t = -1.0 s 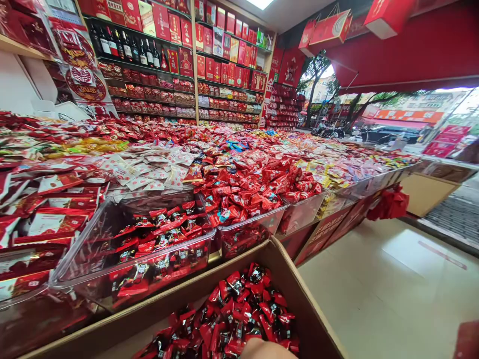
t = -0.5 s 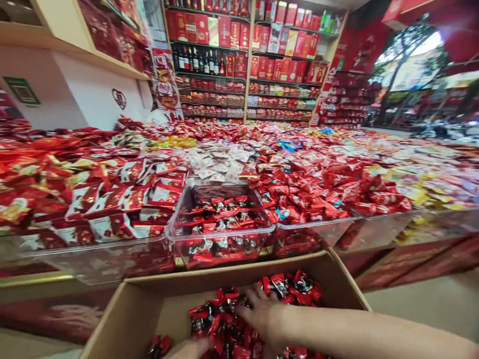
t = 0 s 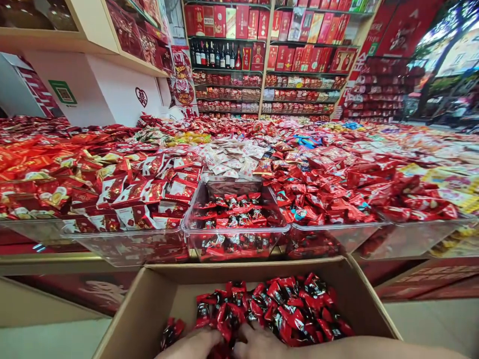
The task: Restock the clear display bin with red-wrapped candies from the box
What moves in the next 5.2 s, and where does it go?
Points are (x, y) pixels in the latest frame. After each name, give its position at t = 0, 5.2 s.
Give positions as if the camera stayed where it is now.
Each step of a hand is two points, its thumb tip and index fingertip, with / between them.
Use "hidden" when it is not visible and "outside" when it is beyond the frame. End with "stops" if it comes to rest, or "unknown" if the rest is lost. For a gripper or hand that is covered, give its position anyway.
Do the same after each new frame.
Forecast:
right hand: outside/(235, 356) (227, 226)/(210, 217)

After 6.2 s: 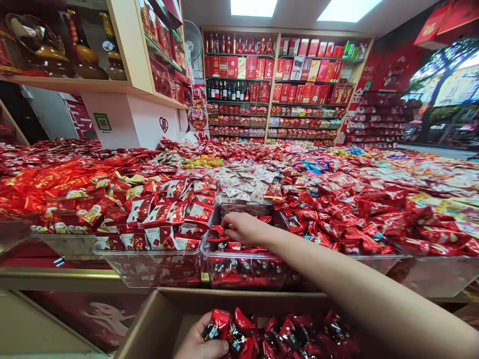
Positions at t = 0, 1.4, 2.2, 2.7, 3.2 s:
handful of red-wrapped candies: (228, 332) (239, 348) (228, 338) (220, 335) (212, 332)
red and black wrapped candy: hidden (258, 326) (226, 218) (221, 224) hidden
left hand: (230, 345)/(228, 322) (243, 354)/(241, 327) (233, 348)/(232, 324) unknown
right hand: (228, 233)/(223, 231) (262, 321)/(262, 324) (233, 218)/(233, 220) (222, 227)/(225, 227) (241, 334)/(238, 316)

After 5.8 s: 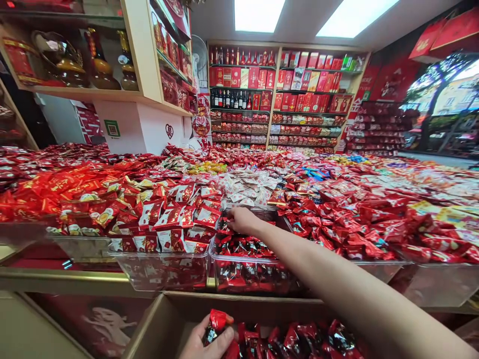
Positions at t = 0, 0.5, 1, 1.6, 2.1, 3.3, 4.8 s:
handful of red-wrapped candies: hidden hidden (224, 337) (225, 333) (219, 342) (220, 340) (222, 351)
red and black wrapped candy: hidden hidden (238, 321) (246, 315) (260, 274) (237, 222) hidden
right hand: (230, 223)/(230, 220) (225, 341)/(228, 333) (246, 316)/(250, 323) (251, 301)/(257, 310) (270, 267)/(259, 261) (236, 234)/(240, 228) (243, 332)/(243, 333)

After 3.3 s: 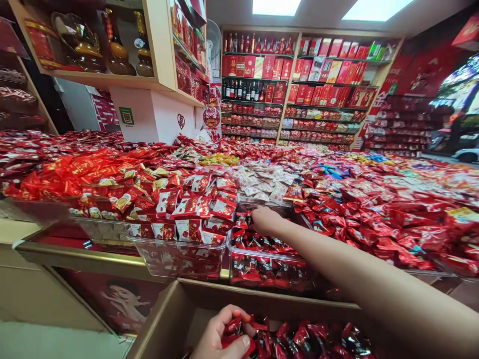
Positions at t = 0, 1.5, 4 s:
handful of red-wrapped candies: (236, 333) (238, 345) (239, 331)
red and black wrapped candy: hidden (256, 328) (239, 207)
left hand: (250, 340)/(248, 326) (261, 346)/(253, 341) (249, 338)/(241, 332)
right hand: (250, 228)/(253, 223) (260, 329)/(258, 328) (245, 205)/(246, 206)

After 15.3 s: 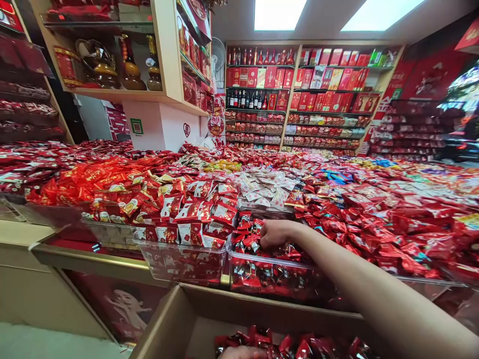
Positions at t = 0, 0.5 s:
right hand: (266, 247)/(268, 252) (253, 243)/(260, 248)

